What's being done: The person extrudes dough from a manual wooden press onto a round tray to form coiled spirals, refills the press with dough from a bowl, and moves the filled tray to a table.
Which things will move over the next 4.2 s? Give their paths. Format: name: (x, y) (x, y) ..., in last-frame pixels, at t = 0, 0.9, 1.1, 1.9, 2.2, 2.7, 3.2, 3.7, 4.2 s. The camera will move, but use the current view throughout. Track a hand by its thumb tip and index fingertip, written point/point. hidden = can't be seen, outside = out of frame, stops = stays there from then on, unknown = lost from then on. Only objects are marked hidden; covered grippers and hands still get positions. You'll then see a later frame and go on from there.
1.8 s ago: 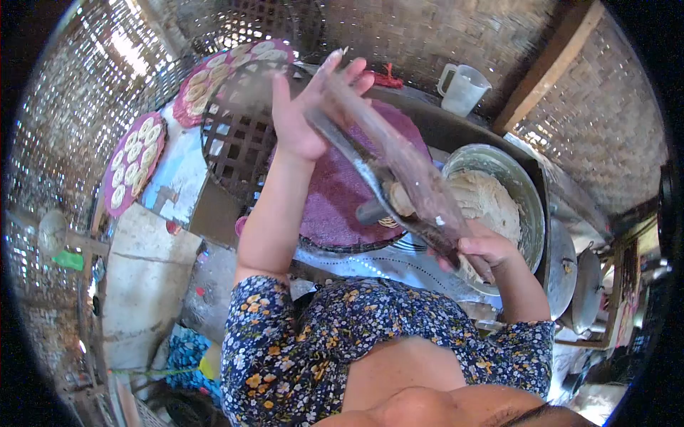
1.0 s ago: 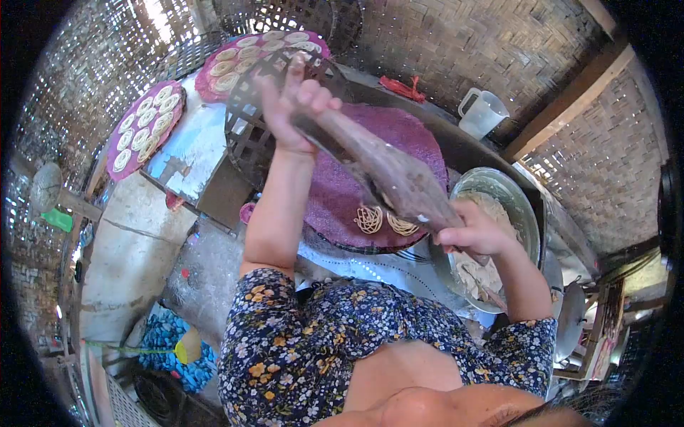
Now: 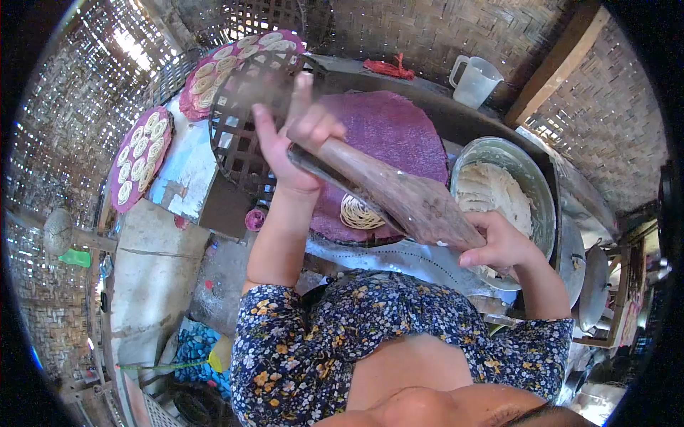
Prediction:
wooden press top with white plunger: (402, 196) (416, 152) (377, 161) (297, 160) (309, 167) (318, 182) (348, 154) (363, 128) (385, 127)
wooden press base with metal cylinder: (351, 190) (380, 143) (348, 172) (269, 171) (271, 176) (280, 192) (309, 155) (334, 128) (356, 128)
left hand: (253, 107)/(305, 76) (367, 189)/(361, 170) (266, 101)/(312, 86) (164, 132)/(192, 96) (158, 134)/(185, 102) (161, 135)/(188, 146) (329, 142)/(344, 149) (325, 146)/(346, 166) (317, 199)/(317, 171)
right hand: (461, 265)/(448, 226) (460, 223)/(446, 206) (439, 208)/(423, 221) (364, 190)/(376, 195) (388, 199)/(387, 181) (391, 215)/(388, 194) (410, 202)/(409, 191) (414, 182)/(412, 177) (429, 182)/(424, 181)

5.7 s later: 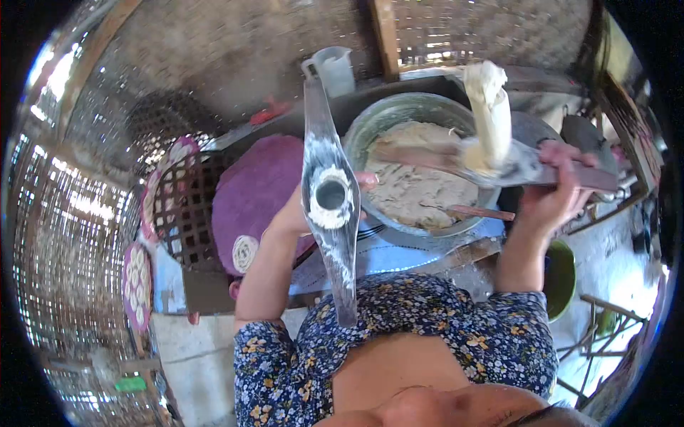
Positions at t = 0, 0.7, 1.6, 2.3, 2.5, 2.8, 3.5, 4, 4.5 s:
wooden press top with white plunger: (494, 158) (336, 212) (321, 239) (337, 229) (346, 230) (341, 226) (347, 223) (345, 224) (353, 223)
wooden press base with metal cylinder: (330, 196) (232, 236) (248, 240) (356, 195) (363, 187) (347, 173) (362, 176) (345, 168) (363, 170)
wooden-handled dough spatula: (468, 211) (500, 187) (463, 191) (450, 132) (444, 137) (434, 143) (441, 145) (436, 143) (431, 139)
left hand: (359, 216)/(365, 178) (276, 240)/(254, 195) (277, 237)/(266, 213) (361, 199)/(357, 172) (365, 188)/(359, 168) (355, 171)/(348, 154) (364, 178)/(356, 157) (349, 166)/(343, 152) (366, 172)/(354, 155)
right hand: (559, 159)/(576, 152) (479, 191)/(483, 186) (447, 196)/(454, 195) (449, 157)/(439, 130) (408, 170)/(400, 154) (443, 154)/(445, 146) (450, 150)/(461, 139) (442, 151)/(448, 142) (410, 160)/(411, 155)

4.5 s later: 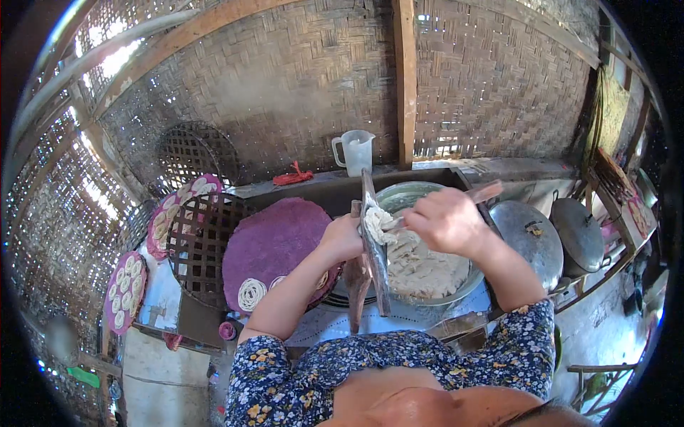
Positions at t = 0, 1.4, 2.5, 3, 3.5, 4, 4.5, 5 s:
wooden press top with white plunger: (359, 280) (352, 286) (379, 269) (373, 268) (369, 256) (385, 224) (392, 224) (420, 217)
wooden press base with metal cylinder: (374, 237) (369, 241) (369, 220) (353, 218) (285, 200) (291, 245) (301, 245) (317, 245)
wooden-handled dough spatula: (433, 210) (428, 212) (401, 236) (416, 245) (436, 293) stops
left hand: (376, 238)/(368, 225) (372, 240)/(366, 229) (369, 220)/(365, 210) (362, 216)/(365, 213) (309, 218)/(317, 192) (319, 267)/(331, 211) (330, 269)/(341, 216) (336, 250)/(332, 213)
right hand: (416, 225)/(418, 222) (409, 234)/(406, 226) (407, 237)/(415, 231) (424, 247)/(428, 241) (422, 254)/(357, 268) (414, 221)/(375, 220) (411, 215)/(386, 213) (428, 213)/(417, 197)

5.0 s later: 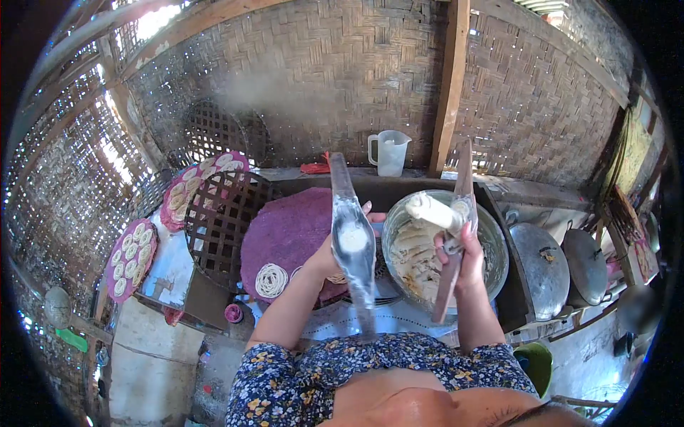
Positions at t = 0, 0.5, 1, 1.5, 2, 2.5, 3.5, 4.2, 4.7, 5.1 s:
wooden press top with white plunger: (457, 226) (442, 233) (475, 255) (465, 243) (433, 225) (396, 222) (368, 169) (337, 186) (337, 180) (339, 192)
wooden press base with metal cylinder: (353, 239) (357, 238) (347, 249) (364, 249) (367, 244) (367, 246) (348, 206) (320, 193) (317, 187) (315, 196)
left hand: (373, 247)/(372, 209) (372, 260)/(361, 217) (363, 268)/(357, 217) (372, 265)/(367, 226) (373, 258)/(375, 226) (377, 265)/(379, 226) (305, 148)/(315, 117) (264, 152)/(276, 157) (258, 147)/(268, 154) (252, 155)/(266, 161)
right hand: (468, 224)/(456, 207) (422, 263)/(459, 210) (464, 253)/(480, 229) (465, 237)/(466, 224) (425, 239)/(440, 198) (400, 275)/(405, 215) (417, 211)/(384, 230) (387, 216)/(383, 218) (396, 222)/(392, 212) (395, 234)/(386, 222)

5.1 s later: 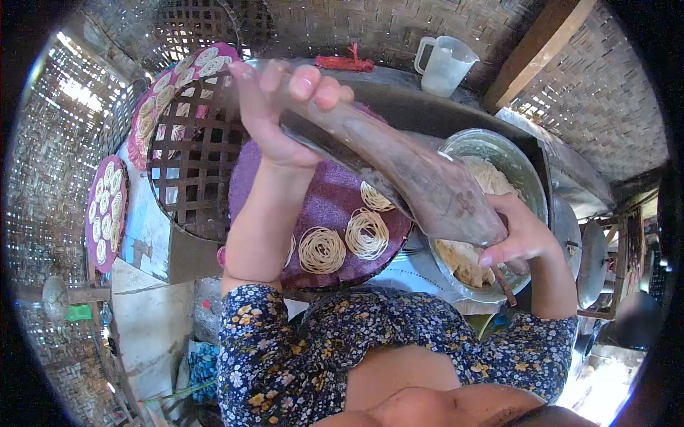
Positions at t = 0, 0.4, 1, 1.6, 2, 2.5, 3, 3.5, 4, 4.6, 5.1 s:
wooden press top with white plunger: (417, 177) (429, 174) (463, 157) (376, 154) (338, 174) (333, 188) (333, 202) (374, 180) (392, 147) (283, 181) (248, 188)
wooden press base with metal cylinder: (366, 173) (382, 160) (424, 134) (348, 186) (311, 195) (290, 195) (280, 212) (318, 179) (348, 140) (270, 204) (218, 203)
left hand: (226, 73)/(255, 92) (412, 121)/(424, 137) (398, 177)/(391, 164) (207, 75)/(266, 37) (198, 114)/(229, 83) (160, 125)/(182, 86) (144, 141)/(178, 94) (350, 164)/(360, 159) (344, 180)/(333, 157) (152, 142)/(175, 103) (112, 162)/(126, 132)
right hand: (483, 264)/(460, 209) (490, 264)/(471, 210) (499, 242)/(482, 196) (433, 196)/(416, 219) (409, 216)/(406, 220) (426, 240)/(420, 220) (418, 253)/(411, 225) (438, 244)/(428, 217) (445, 216)/(436, 201) (342, 188)/(356, 218) (336, 207)/(356, 216)

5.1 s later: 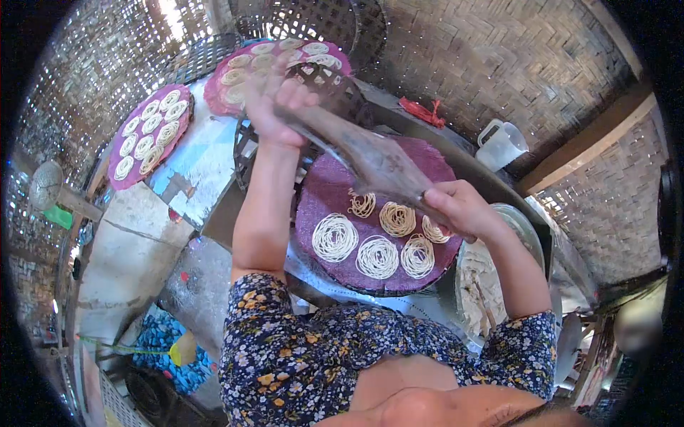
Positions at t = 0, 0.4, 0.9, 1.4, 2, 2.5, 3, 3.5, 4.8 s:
wooden press top with white plunger: (374, 158) (392, 158) (399, 190) (407, 181) (462, 172) (553, 171) (578, 309) (536, 288) (432, 273)
wooden press base with metal cylinder: (342, 158) (349, 151) (359, 182) (369, 166) (441, 160) (533, 184) (514, 274) (501, 252) (390, 242)
left hand: (245, 77)/(285, 63) (244, 71)/(288, 50) (263, 88)/(312, 76) (386, 165)/(391, 169) (374, 181)/(367, 154) (516, 202)/(512, 188) (491, 280)/(499, 268) (501, 269)/(521, 249) (411, 242)/(422, 217)
right hand: (426, 197)/(426, 213) (446, 199)/(442, 194) (447, 229)/(441, 225) (449, 227)/(449, 234) (482, 217)/(470, 224) (555, 225)/(558, 192) (555, 312)/(586, 291) (557, 316)/(559, 315) (471, 312)/(476, 313)

